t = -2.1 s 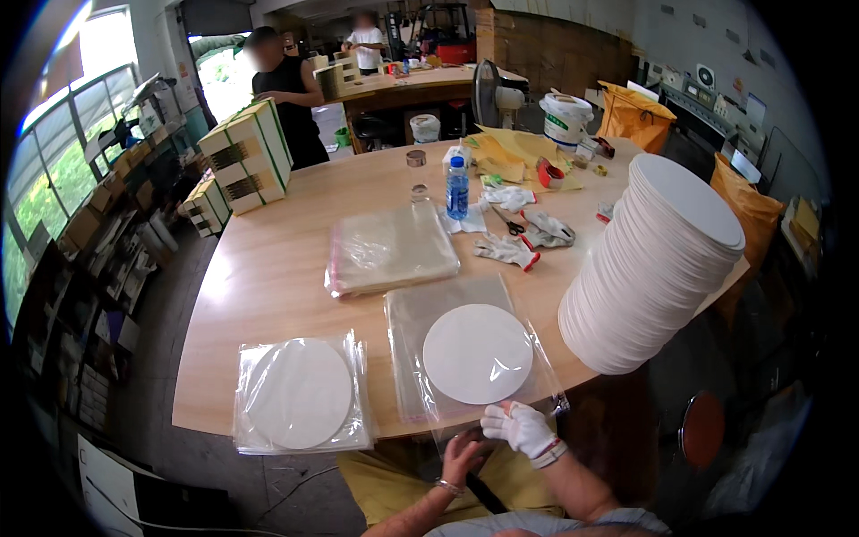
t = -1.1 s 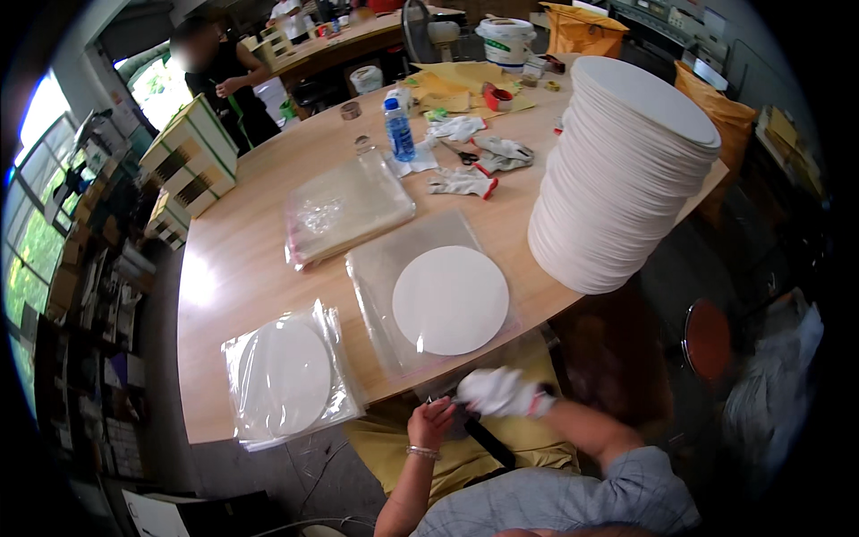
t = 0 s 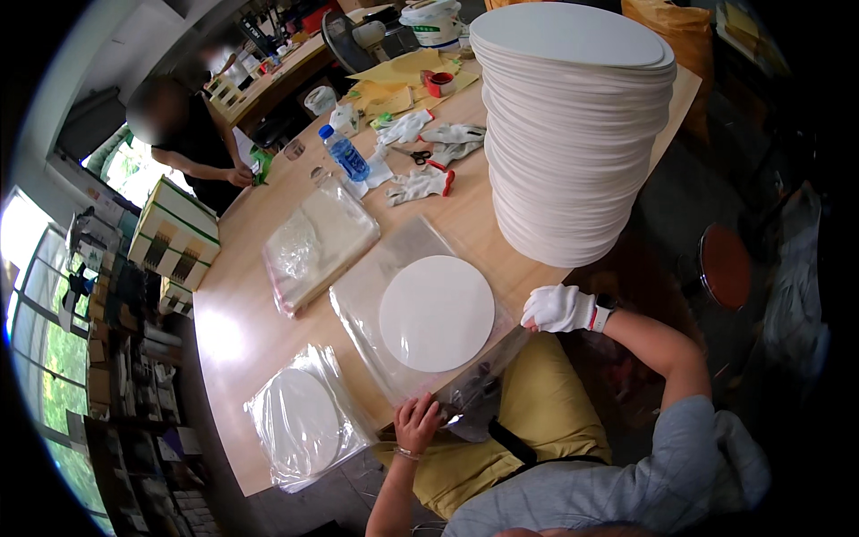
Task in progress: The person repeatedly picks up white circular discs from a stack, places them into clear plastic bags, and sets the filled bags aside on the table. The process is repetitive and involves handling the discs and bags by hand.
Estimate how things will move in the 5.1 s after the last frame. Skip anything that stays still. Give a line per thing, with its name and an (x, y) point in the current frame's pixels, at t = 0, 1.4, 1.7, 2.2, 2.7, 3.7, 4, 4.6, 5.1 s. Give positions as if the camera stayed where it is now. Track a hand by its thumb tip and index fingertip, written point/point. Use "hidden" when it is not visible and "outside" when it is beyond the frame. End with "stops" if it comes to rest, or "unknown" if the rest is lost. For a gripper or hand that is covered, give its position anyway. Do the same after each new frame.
white circular disc: (436, 313) (433, 320) (428, 323) (435, 325) (414, 328) (295, 423) (292, 423) (273, 443) (273, 443)
clear plastic bag: (436, 322) (430, 324) (425, 323) (433, 328) (413, 333) (293, 425) (290, 427) (265, 451) (265, 451)
left hand: (439, 414)/(437, 405) (442, 375)/(421, 359) (451, 386)/(442, 374) (449, 369)/(459, 362) (435, 355)/(437, 354) (317, 462)/(286, 471) (322, 430)/(299, 420) (321, 432)/(293, 423) (362, 427)/(353, 412)
right hand: (533, 327)/(533, 325) (506, 296)/(521, 296) (523, 304)/(539, 314) (510, 293)/(520, 304) (506, 291)/(504, 279) (341, 407)/(337, 398) (347, 405)/(341, 398) (628, 80)/(616, 59) (623, 61)/(607, 49)

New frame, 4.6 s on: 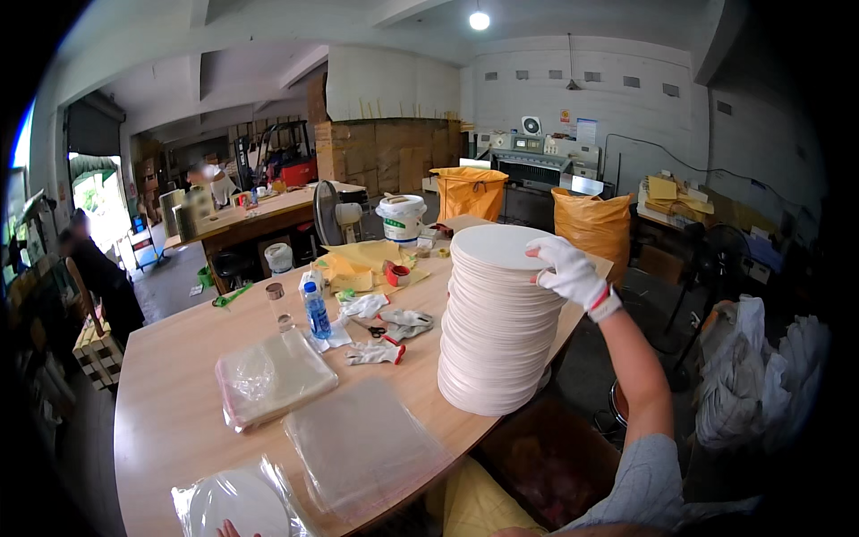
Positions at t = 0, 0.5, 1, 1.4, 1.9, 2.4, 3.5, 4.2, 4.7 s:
white circular disc: (505, 246) (506, 244) (516, 246) (436, 391) (370, 444) (434, 427) (426, 459) (413, 458) (385, 443)
clear plastic bag: (362, 447) (362, 447) (362, 447) (362, 447) (362, 447) (362, 447) (370, 445) (402, 459) (393, 453)
left hand: (261, 536)/(230, 522) (317, 531)/(308, 516) (435, 465)/(435, 445) (418, 433)/(415, 421) (342, 469)/(322, 461) (370, 491)/(364, 483) (349, 477)/(341, 476) (435, 496)/(434, 492) (432, 510)/(426, 506)
right hand: (540, 275)/(534, 264) (539, 265)/(531, 258) (534, 277)/(539, 273) (494, 424)/(482, 399) (417, 431)/(405, 411) (490, 424)/(482, 421) (471, 468)/(466, 465) (452, 476)/(449, 472) (431, 472)/(424, 475)

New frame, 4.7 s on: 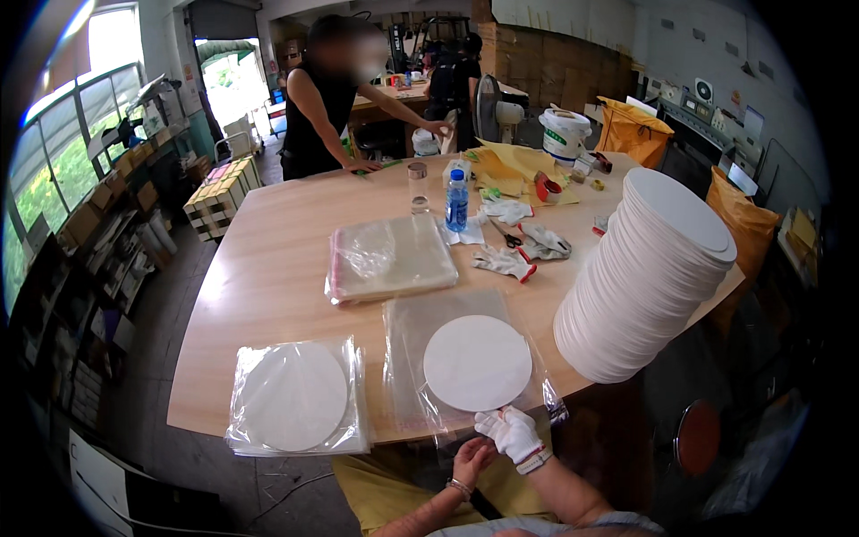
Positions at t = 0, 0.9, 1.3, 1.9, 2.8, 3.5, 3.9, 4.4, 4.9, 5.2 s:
white circular disc: (478, 362) (479, 366) (482, 368) (490, 367) (491, 371) (495, 376) stops
clear plastic bag: (483, 380) (501, 379) (503, 379) (548, 371) (533, 361) (528, 362) (519, 365) (509, 367) stops
left hand: (483, 448)/(480, 440) (431, 459)/(444, 460) (422, 460)/(441, 460) (409, 464)/(406, 444) (428, 458)/(435, 451) (414, 437)/(418, 446) (411, 426)/(413, 437) (418, 422)/(411, 431) (471, 433)/(466, 405) (467, 452)/(464, 441)
right hand: (505, 410)/(497, 410) (442, 465)/(446, 461) (659, 416)/(663, 412) (553, 415)/(553, 413) (553, 417)/(548, 413) (554, 410)/(554, 413) (549, 398)/(556, 402) (545, 389)/(551, 396) (526, 412)/(529, 389) (559, 407)/(563, 395)

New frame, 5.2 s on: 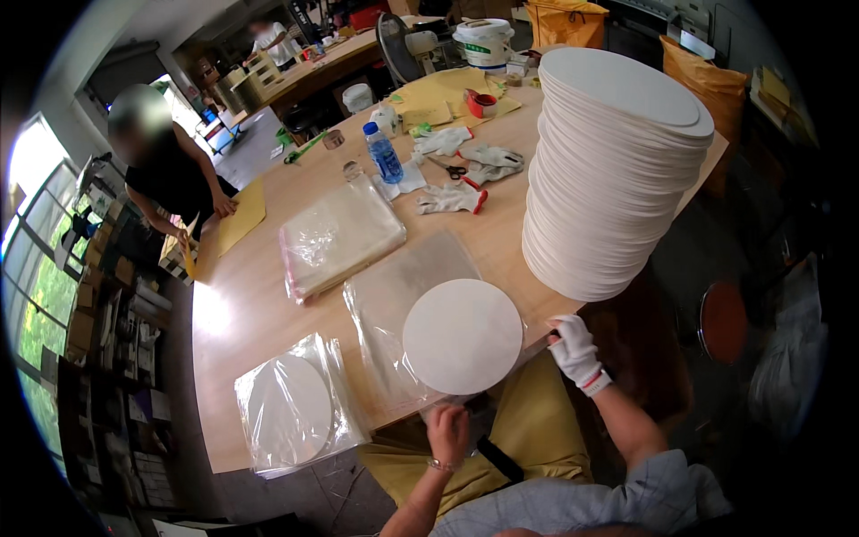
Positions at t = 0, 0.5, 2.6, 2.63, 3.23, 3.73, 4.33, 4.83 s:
white circular disc: (462, 336) (459, 338) (287, 410) stops
clear plastic bag: (459, 336) (460, 341) (290, 409) stops
white circular disc: (621, 89) (621, 89) (621, 89) (621, 89) (632, 75) (511, 260) (435, 314) (549, 326)
left hand: (469, 411)/(462, 401) (456, 390)/(462, 388) (483, 362)/(463, 339) (486, 360)/(463, 336) (533, 372)/(533, 352) (478, 335)/(481, 320) (399, 349)/(382, 332) (433, 367)/(430, 356)
right hand: (551, 340)/(553, 325) (581, 342)/(574, 347) (681, 244)/(681, 244) (693, 218)/(693, 216) (690, 112)/(680, 107) (609, 324)/(610, 286) (488, 313)/(487, 310) (602, 349)/(593, 339)

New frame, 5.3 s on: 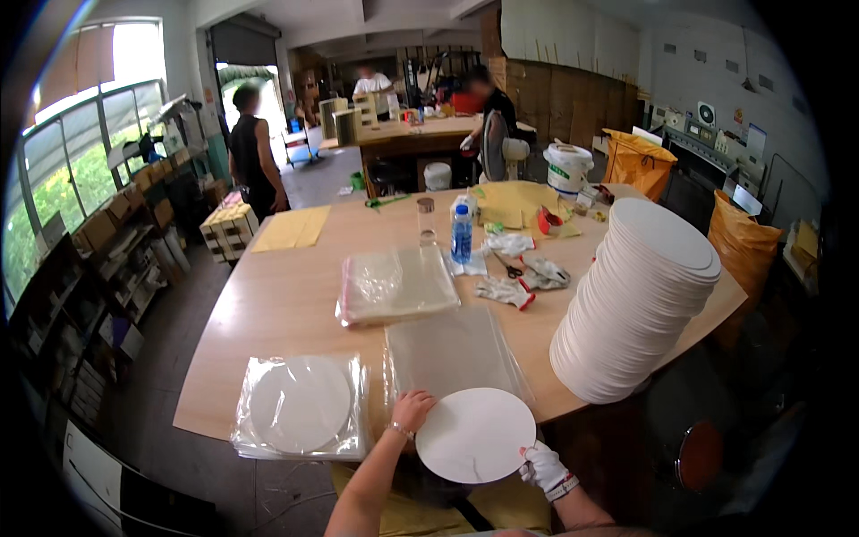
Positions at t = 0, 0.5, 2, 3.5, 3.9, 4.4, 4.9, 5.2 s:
white circular disc: (476, 435) (492, 408) (479, 391) stops
clear plastic bag: (454, 365) (452, 372) (480, 388) (520, 383) (524, 378) (518, 375) (530, 365) (527, 364)
left hand: (430, 404)/(431, 402) (433, 404)/(435, 400) (433, 469)/(443, 467) (396, 472)/(388, 462) (425, 472)/(434, 467) (437, 474)/(438, 472) (427, 457)/(428, 459) (411, 444)/(412, 453)
right hand: (522, 448)/(518, 445) (520, 442)/(521, 437) (529, 446)/(519, 450) (537, 441)/(538, 441) (545, 444)/(543, 441) (550, 439)/(549, 437) (549, 426)/(549, 425) (544, 416)/(545, 418)

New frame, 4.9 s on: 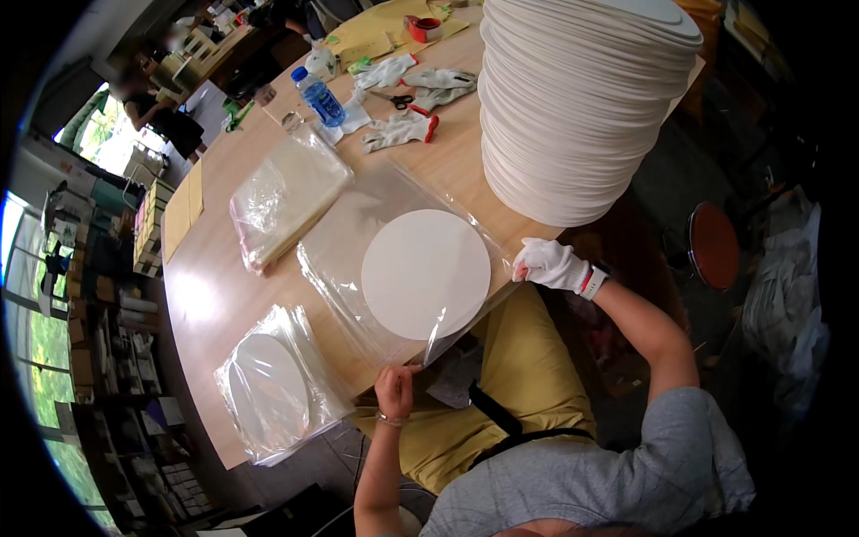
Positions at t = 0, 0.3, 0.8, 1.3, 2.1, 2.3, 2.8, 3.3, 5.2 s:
white circular disc: (425, 274) (426, 275) (428, 276) (428, 280) (429, 278) (433, 274) (441, 254) (421, 248) (290, 353)
clear plastic bag: (421, 277) (421, 276) (423, 278) (423, 282) (429, 280) (434, 279) (438, 257) (417, 250) (296, 363)
left hand: (409, 372)/(411, 373) (386, 364)/(394, 371) (387, 360)/(391, 367) (390, 356)/(387, 365) (449, 353)/(457, 351) (441, 342)/(448, 343) (448, 302)/(450, 296) (426, 312)/(435, 325) outside
right hand: (524, 275)/(523, 274) (512, 265)/(515, 265) (504, 257)/(514, 259) (498, 257)/(512, 258) (540, 276)/(537, 276) (541, 268)/(536, 274) (505, 251)/(493, 246) (492, 265)/(477, 250) unknown

